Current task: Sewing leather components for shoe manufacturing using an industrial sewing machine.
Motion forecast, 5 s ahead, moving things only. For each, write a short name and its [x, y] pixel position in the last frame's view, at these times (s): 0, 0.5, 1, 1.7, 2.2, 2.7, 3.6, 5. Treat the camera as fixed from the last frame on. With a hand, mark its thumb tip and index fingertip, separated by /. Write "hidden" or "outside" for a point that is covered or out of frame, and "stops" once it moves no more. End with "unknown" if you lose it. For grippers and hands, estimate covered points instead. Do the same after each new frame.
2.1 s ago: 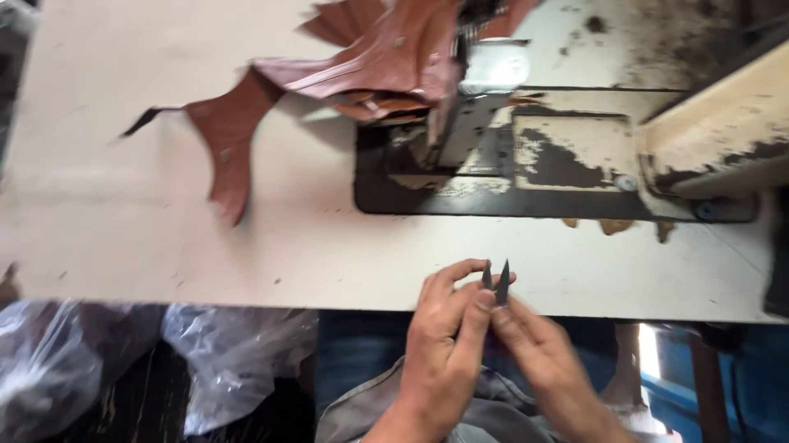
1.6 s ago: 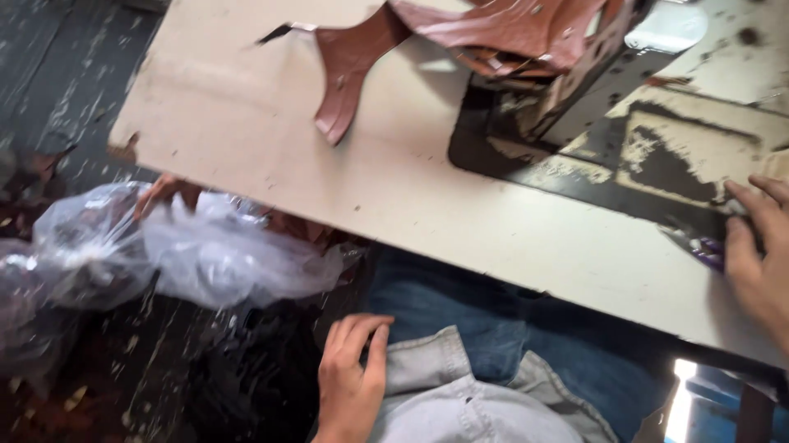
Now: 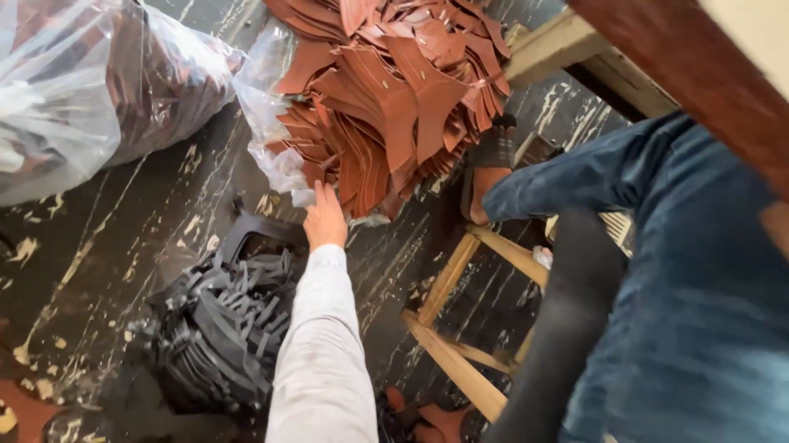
open plastic bag of brown leather pieces: [376, 105] [364, 33] [358, 42] [373, 99] [338, 121] [323, 134] stops
stack of brown leather uppers: [401, 92] [401, 92] [401, 92] [401, 92] [401, 92] [329, 119] [327, 117] hidden
left hand: [333, 207]/[328, 186] [315, 229]/[317, 234] [326, 211]/[326, 214] [373, 247]/[373, 245] [323, 307]/[323, 306] [333, 193]/[271, 221] [309, 207]/[291, 194] unknown
right hand: [664, 218]/[635, 198] [497, 171]/[492, 166] [497, 170]/[491, 166] [493, 178]/[486, 176] [561, 143]/[550, 139] [595, 254]/[583, 247] [578, 334]/[570, 310] unknown

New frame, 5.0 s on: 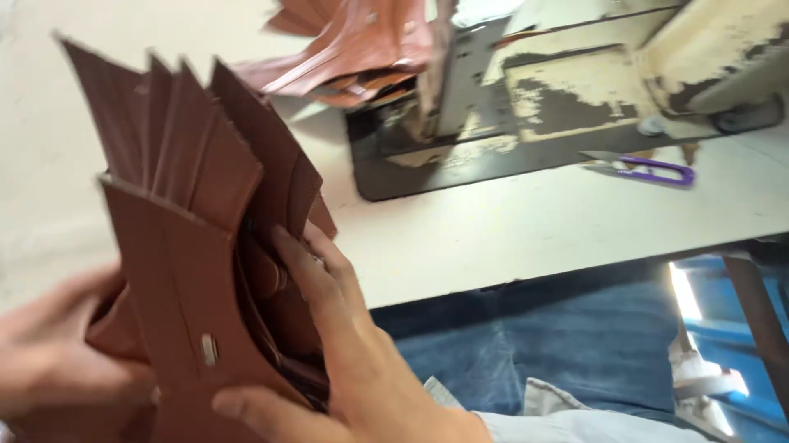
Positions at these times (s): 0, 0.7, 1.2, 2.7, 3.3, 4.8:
purple thread snips: [641, 169] [641, 169] [641, 169] [625, 88] outside outside
stack of brown leather uppers: [210, 258] [406, 214] [447, 125] [421, 91] [425, 63] [425, 63]
brown leather shoe upper: hidden hidden hidden hidden [359, 26] outside
right hand: [251, 386]/[285, 234] [452, 267]/[481, 204] [471, 214]/[466, 180] [614, 113]/[604, 81] outside outside

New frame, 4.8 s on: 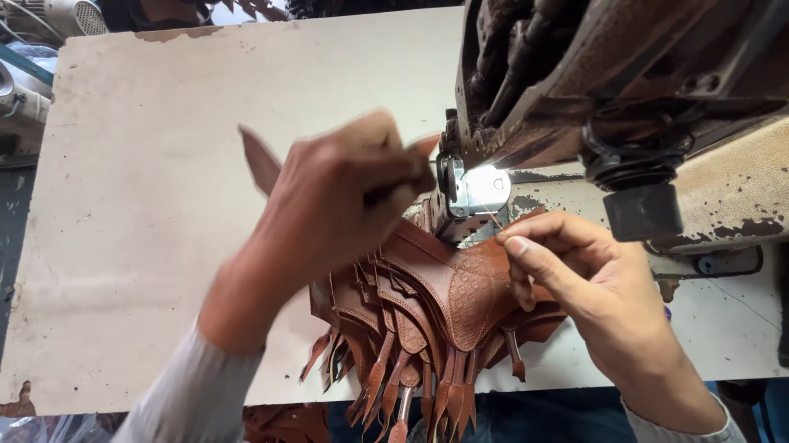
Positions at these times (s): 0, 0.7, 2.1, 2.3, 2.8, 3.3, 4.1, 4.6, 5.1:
purple thread snips: [667, 314] [667, 314] hidden hidden hidden [621, 309] [386, 171] [394, 172] [399, 158]
brown leather shoe upper: [339, 185] [410, 254] [404, 238] [403, 235] [417, 226] [409, 221] [424, 223] [381, 270] [381, 270]
left hand: [425, 186]/[420, 194] [430, 217]/[439, 197] [425, 205]/[433, 191] [422, 203]/[431, 187] [424, 193]/[435, 177] [427, 160]/[439, 150] [368, 195]/[372, 174] [398, 172]/[397, 186] [395, 154]/[404, 157]
right hand: [521, 251]/[503, 243] [557, 202]/[538, 206] [472, 195]/[476, 179] [468, 190]/[473, 176] [497, 200]/[497, 174] [632, 330]/[650, 301] [510, 140]/[486, 125] [529, 123]/[498, 97] [485, 120]/[465, 101]

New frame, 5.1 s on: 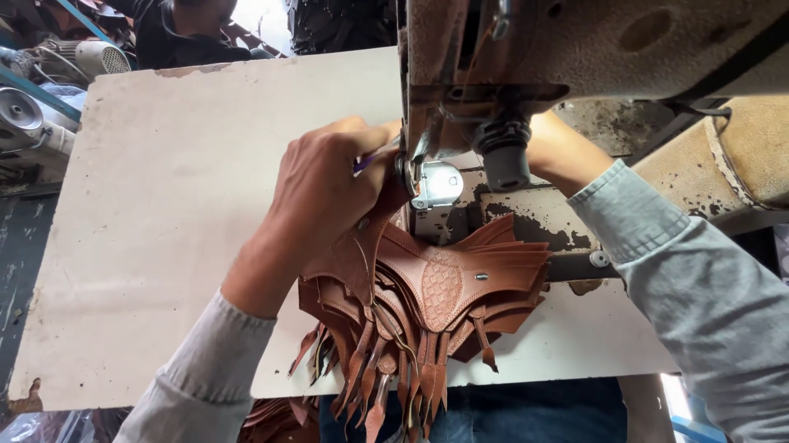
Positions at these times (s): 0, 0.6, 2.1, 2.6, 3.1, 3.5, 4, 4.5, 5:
purple thread snips: [375, 155] hidden [629, 288] stops
brown leather shoe upper: [441, 283] [441, 283] [385, 295] [388, 286] [391, 277] [398, 260] [395, 242] [389, 219] [355, 229]
brown leather shoe upper: hidden hidden [461, 262] [461, 262] [461, 262] [461, 262] [461, 262] [480, 263] [490, 290]
left hand: [376, 156]/[385, 159] [410, 287]/[420, 284] [428, 299]/[405, 222] [420, 291]/[400, 215] [429, 285]/[407, 208] [437, 270]/[410, 194] [429, 246]/[408, 183] [424, 214]/[408, 162] [491, 298]/[478, 254]
right hand: [463, 130]/[444, 114] [598, 316]/[604, 305] [541, 275]/[496, 246] unknown

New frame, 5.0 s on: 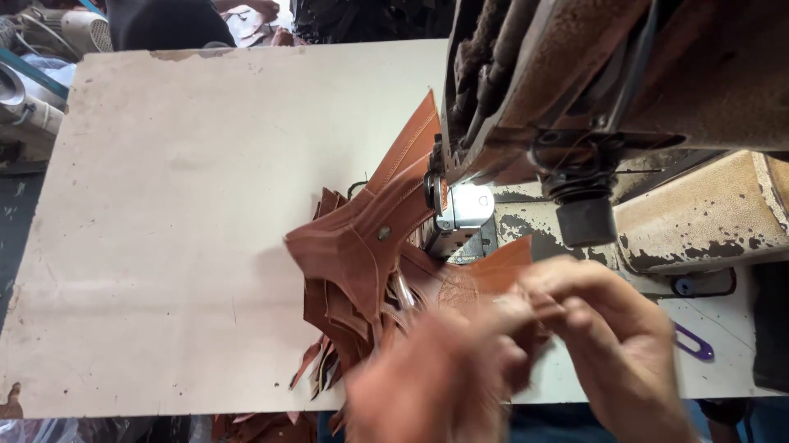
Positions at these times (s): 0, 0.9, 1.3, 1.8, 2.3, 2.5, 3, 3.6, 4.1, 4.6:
brown leather shoe upper: [518, 326] [406, 227] [368, 242] [368, 242] [368, 242] [368, 242] [368, 242] [368, 242] [368, 242] hidden
brown leather shoe upper: hidden hidden [478, 305] [470, 305] [551, 325] [565, 352] [423, 287] [416, 261] [410, 218] [368, 265]
left hand: [517, 332]/[502, 281] [404, 188]/[420, 175] [424, 292]/[428, 267] [491, 351]/[453, 262] [572, 370]/[528, 291] [569, 384]/[541, 310] [422, 287]/[435, 230] [411, 240]/[421, 207] [404, 191]/[421, 163] [542, 340]/[544, 289]
right hand: [559, 336]/[539, 312] [491, 278]/[458, 219] [524, 322]/[534, 266] [515, 335]/[525, 271] [620, 354]/[622, 291] [556, 390]/[567, 315] [500, 284]/[464, 222] [502, 283]/[463, 218] [505, 286]/[459, 216] [607, 326]/[628, 300]

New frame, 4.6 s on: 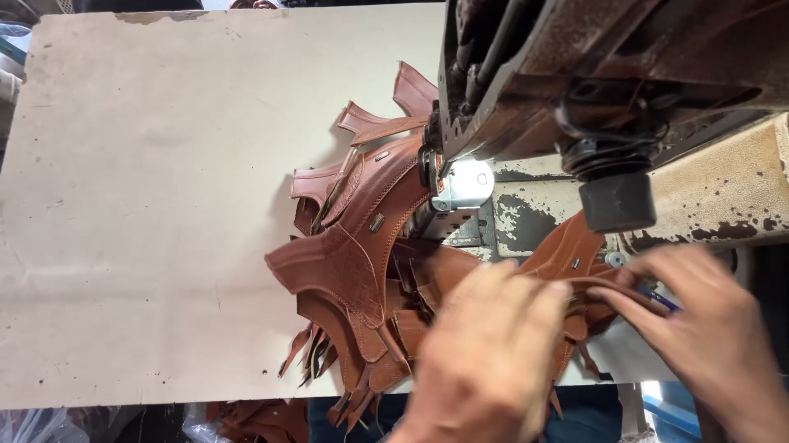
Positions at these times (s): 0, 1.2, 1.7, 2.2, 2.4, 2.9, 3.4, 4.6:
brown leather shoe upper: [573, 295] [383, 187] [349, 241] [349, 241] [349, 241] [349, 241] [349, 241] hidden
brown leather shoe upper: hidden [517, 296] [548, 279] [537, 349] [436, 291] [403, 223] [390, 189] [329, 153]
brown leather shoe upper: hidden hidden hidden hidden hidden hidden [529, 290] [399, 223]
left hand: [546, 333]/[550, 279] [382, 152]/[404, 132] [528, 346]/[501, 281] [522, 342]/[500, 287] [437, 259]/[435, 227] [393, 187]/[406, 171] [400, 133]/[412, 127] [377, 198]/[394, 165]
right hand: [606, 311]/[628, 284] [521, 245]/[497, 176] [568, 242]/[564, 203] [560, 332]/[543, 309] [512, 239]/[501, 202] [490, 247]/[446, 189] [601, 314]/[612, 251] [483, 252]/[434, 191]

